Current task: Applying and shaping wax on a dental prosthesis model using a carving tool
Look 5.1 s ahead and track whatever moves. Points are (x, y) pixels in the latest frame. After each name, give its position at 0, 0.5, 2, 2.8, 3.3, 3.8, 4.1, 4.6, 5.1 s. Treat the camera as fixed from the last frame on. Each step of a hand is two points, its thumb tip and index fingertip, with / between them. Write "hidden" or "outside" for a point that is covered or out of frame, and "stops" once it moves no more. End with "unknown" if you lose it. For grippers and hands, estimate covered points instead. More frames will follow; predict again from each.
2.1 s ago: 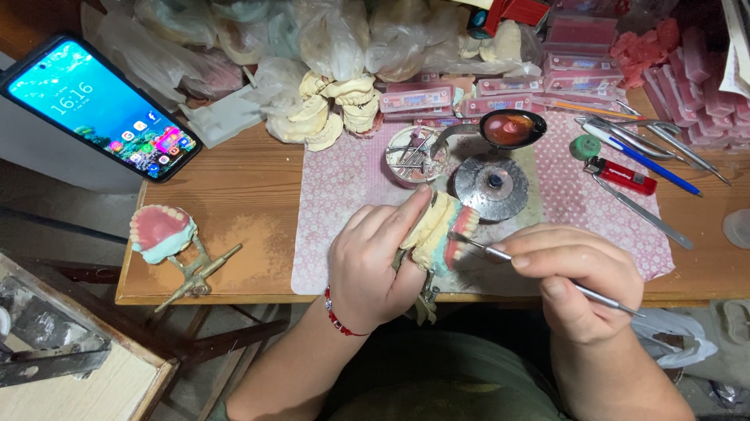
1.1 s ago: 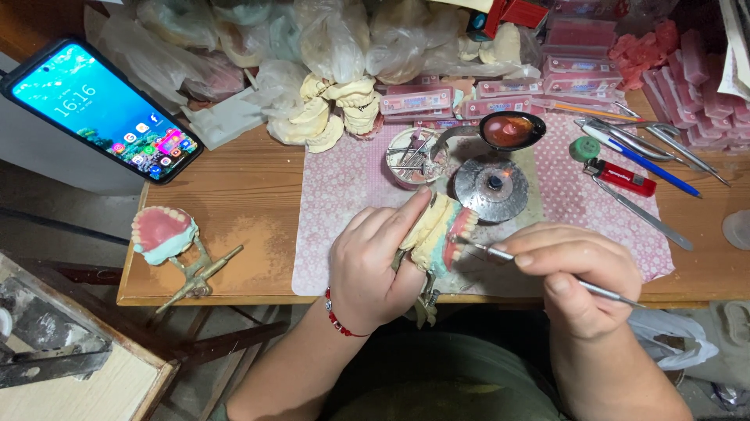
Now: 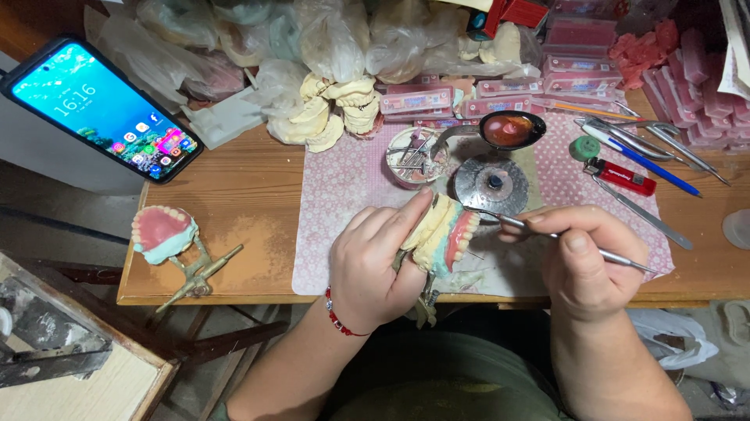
metal wax carving tool: (558, 239) (551, 266) (548, 293) (546, 296) (601, 160) (599, 159) (572, 211) (560, 236) (561, 257)
right hand: (567, 233)/(538, 222) (555, 267)/(525, 254) (544, 298)/(509, 280) (540, 303)/(507, 282) (603, 148)/(589, 145) (613, 149)/(588, 144) (587, 203)/(558, 203) (559, 231)/(535, 227) (556, 256)/(533, 249)

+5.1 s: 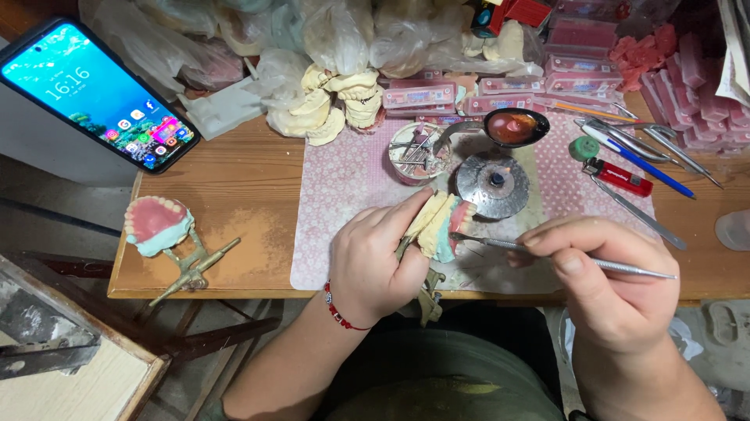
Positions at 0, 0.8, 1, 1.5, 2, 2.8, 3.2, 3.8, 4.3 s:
metal wax carving tool: (565, 255) (559, 256) (557, 245) (580, 188) (577, 193) (584, 197) (581, 198) (583, 212) (558, 257)
left hand: (417, 243)/(430, 192) (417, 244)/(430, 192) (416, 244)/(429, 192) (410, 243)/(428, 190) (412, 243)/(428, 190) (429, 231)/(443, 195) (423, 238)/(436, 192) (428, 239)/(437, 191) (420, 242)/(436, 191)
right hand: (561, 253)/(537, 247) (555, 255)/(534, 247) (558, 246)/(534, 236) (591, 180)/(572, 179) (584, 181)/(568, 181) (581, 187)/(565, 182) (580, 188)/(564, 184) (592, 208)/(565, 198) (559, 261)/(529, 246)

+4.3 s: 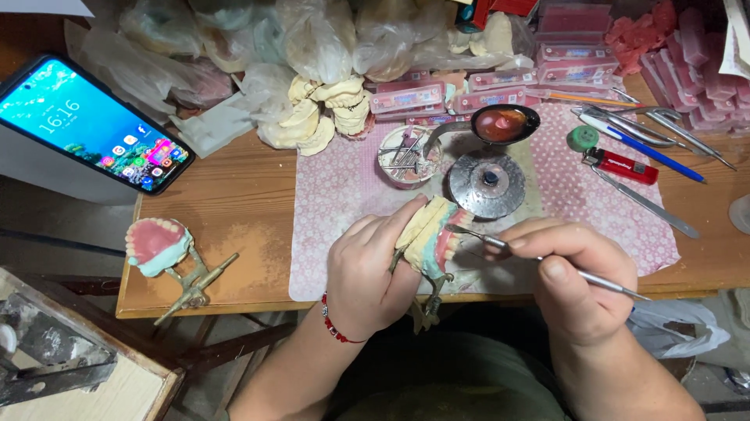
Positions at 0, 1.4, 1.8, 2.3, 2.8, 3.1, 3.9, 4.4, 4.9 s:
metal wax carving tool: (547, 262) (552, 291) (546, 270) (553, 243) (553, 244) (553, 257) (540, 302) (533, 298) (564, 198)
right hand: (548, 267)/(518, 251) (536, 295)/(505, 280) (539, 273)/(511, 256) (555, 240)/(525, 226) (551, 239)/(522, 228) (546, 256)/(519, 241) (531, 309)/(500, 290) (525, 308)/(496, 287) (565, 190)/(550, 186)

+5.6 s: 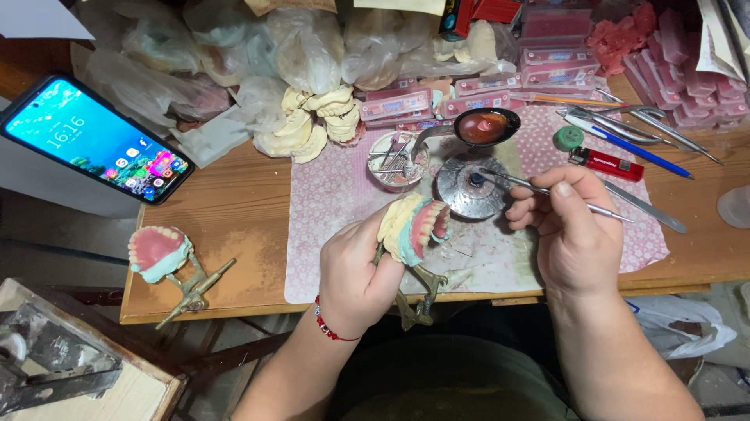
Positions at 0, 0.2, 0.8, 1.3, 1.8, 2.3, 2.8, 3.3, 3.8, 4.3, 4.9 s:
metal wax carving tool: (555, 195) (556, 195) (567, 157) (534, 234) (529, 241) (534, 245) (522, 253) (520, 254) (520, 256) (518, 271) (522, 275)
right hand: (556, 185)/(540, 182) (556, 187)/(542, 184) (569, 145)/(551, 144) (538, 227)/(512, 226) (517, 235)/(497, 231) (537, 241)/(513, 234) (528, 252)/(505, 246) (529, 254)/(507, 250) (529, 257)/(510, 251) (521, 275)/(498, 259) (524, 278)/(499, 264)

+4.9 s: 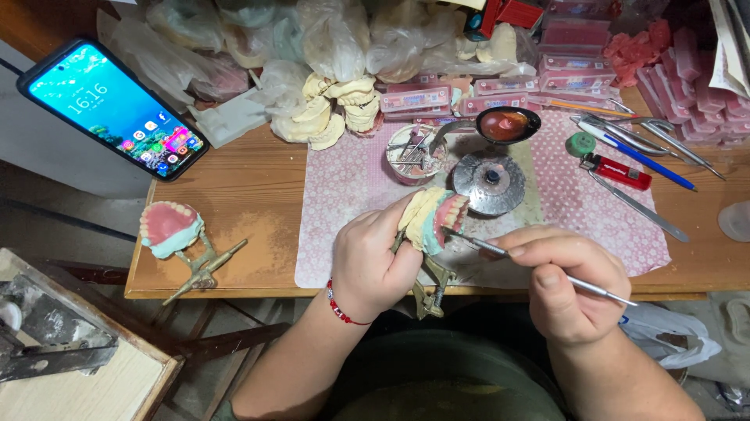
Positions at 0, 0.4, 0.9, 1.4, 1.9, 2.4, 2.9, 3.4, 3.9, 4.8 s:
metal wax carving tool: (540, 267) (547, 253) (571, 186) (572, 187) (573, 187) (573, 187) (574, 189) (555, 258) (555, 262) (544, 266)
right hand: (543, 268)/(517, 255) (553, 258)/(532, 244) (575, 173)/(554, 175) (579, 176)/(557, 176) (580, 176)/(557, 177) (581, 177)/(556, 176) (588, 176)/(560, 177) (560, 265)/(528, 253) (562, 270)/(533, 256) (558, 272)/(513, 256)

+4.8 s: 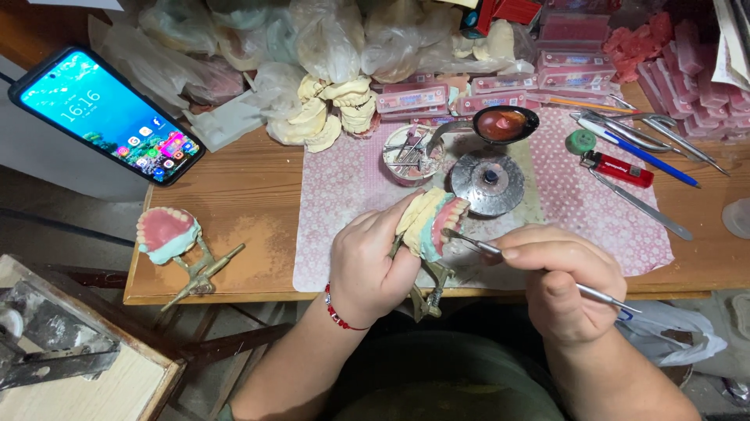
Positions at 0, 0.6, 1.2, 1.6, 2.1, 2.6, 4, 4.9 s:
yellow plaster denture model on brass articulator: (429, 232) (428, 233) (428, 231) (426, 232) (424, 232) (416, 232) (438, 269) (420, 247)
metal wax carving tool: (541, 271) (536, 270) (507, 247) (512, 243) (526, 234) (587, 190) (584, 198) (576, 192)
left hand: (411, 240)/(422, 194) (407, 245)/(420, 194) (409, 236)/(420, 192) (414, 231)/(417, 193) (407, 235)/(417, 197) (407, 239)/(418, 198) (456, 277)/(447, 205) (447, 280)/(425, 186)
right hand: (556, 277)/(510, 260) (545, 274)/(505, 265) (533, 243)/(495, 243) (539, 233)/(501, 236) (560, 227)/(524, 223) (608, 178)/(576, 179) (604, 184)/(575, 188) (588, 182)/(558, 179)

